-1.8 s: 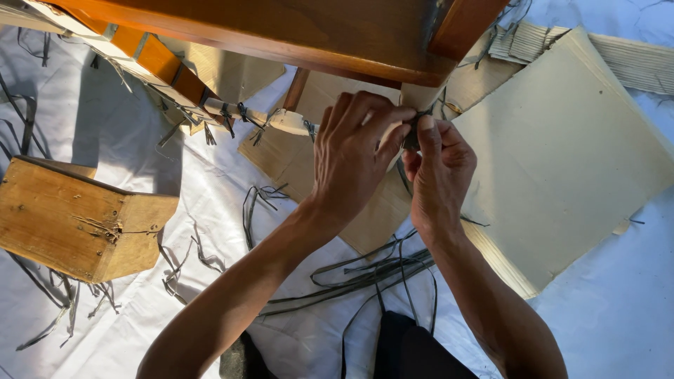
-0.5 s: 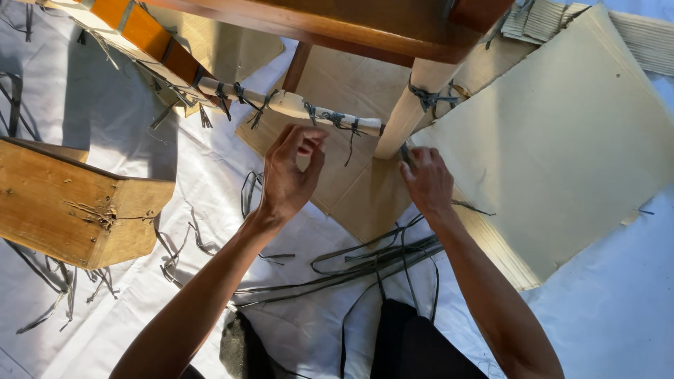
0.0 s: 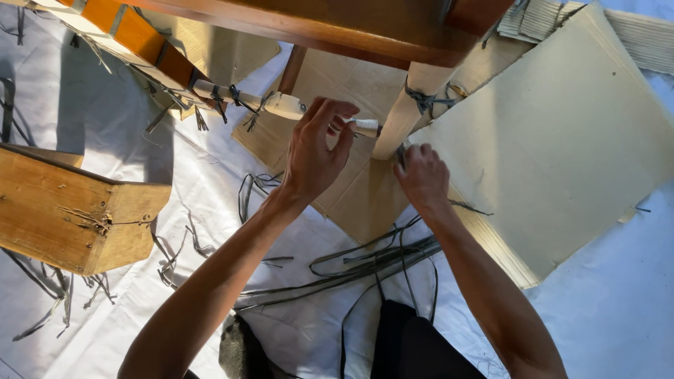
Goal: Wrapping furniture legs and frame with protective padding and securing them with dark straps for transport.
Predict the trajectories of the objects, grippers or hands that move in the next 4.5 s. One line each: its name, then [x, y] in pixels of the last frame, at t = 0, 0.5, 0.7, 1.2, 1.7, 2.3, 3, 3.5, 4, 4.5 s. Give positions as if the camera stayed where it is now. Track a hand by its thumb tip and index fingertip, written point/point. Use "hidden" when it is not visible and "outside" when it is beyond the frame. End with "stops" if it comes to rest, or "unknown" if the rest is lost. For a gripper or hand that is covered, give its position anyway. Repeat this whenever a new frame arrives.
dark grey strap: [401, 156] [401, 143] [401, 135] [401, 111] [395, 129] [402, 141] [406, 129] [412, 114] stops
left hand: [351, 125]/[352, 110] [370, 95]/[390, 58] [378, 92]/[390, 72] [371, 142]/[367, 140] [391, 169]/[383, 166] [391, 134]/[394, 127] [396, 124]/[398, 128] [363, 113]/[375, 114] [390, 118]/[382, 112] [405, 116]/[397, 115]
right hand: [398, 160]/[411, 157] [434, 96]/[429, 90] [433, 84]/[429, 79] [425, 128]/[431, 131] [404, 138]/[414, 137] [406, 147]/[396, 138] [421, 136]/[424, 136] [454, 108]/[447, 114] [420, 119]/[427, 121] [425, 123]/[422, 129]

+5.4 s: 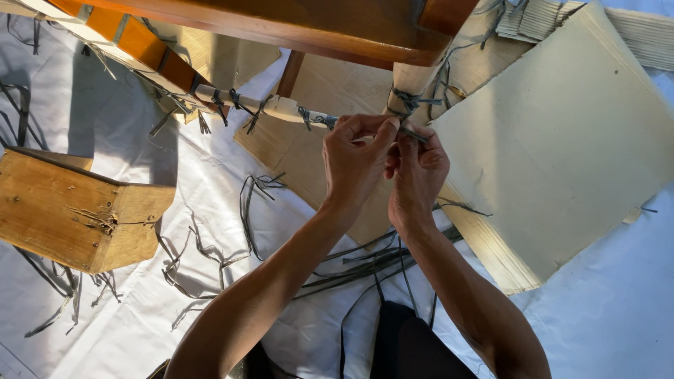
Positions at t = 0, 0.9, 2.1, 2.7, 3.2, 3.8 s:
dark grey strap: [245, 207] [245, 207] [258, 245] [288, 230] [330, 208] [443, 170]
left hand: [392, 122]/[390, 124] [394, 128]/[388, 120] [320, 247]/[315, 242] [276, 205]/[274, 205] [332, 211]/[330, 214] [357, 137]/[364, 117]
right hand: [404, 129]/[401, 131] [410, 125]/[400, 129] [383, 238]/[384, 233] [362, 226]/[363, 221] [354, 209]/[360, 201] [460, 98]/[450, 90]

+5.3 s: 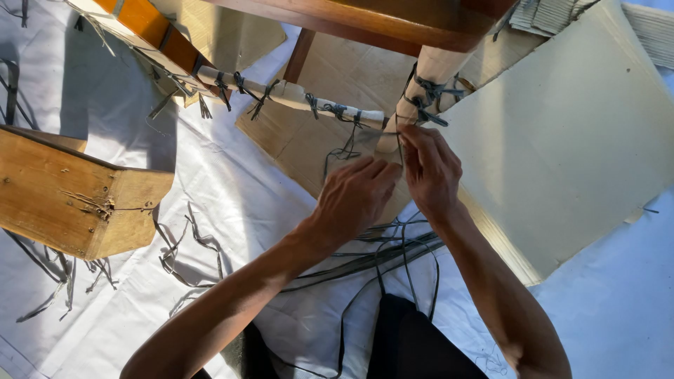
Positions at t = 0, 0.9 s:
dark grey strap: [384, 139] [411, 154]
left hand: [394, 183]/[392, 177] [411, 129]/[408, 137]
right hand: [402, 138]/[404, 125] [415, 136]/[418, 137]

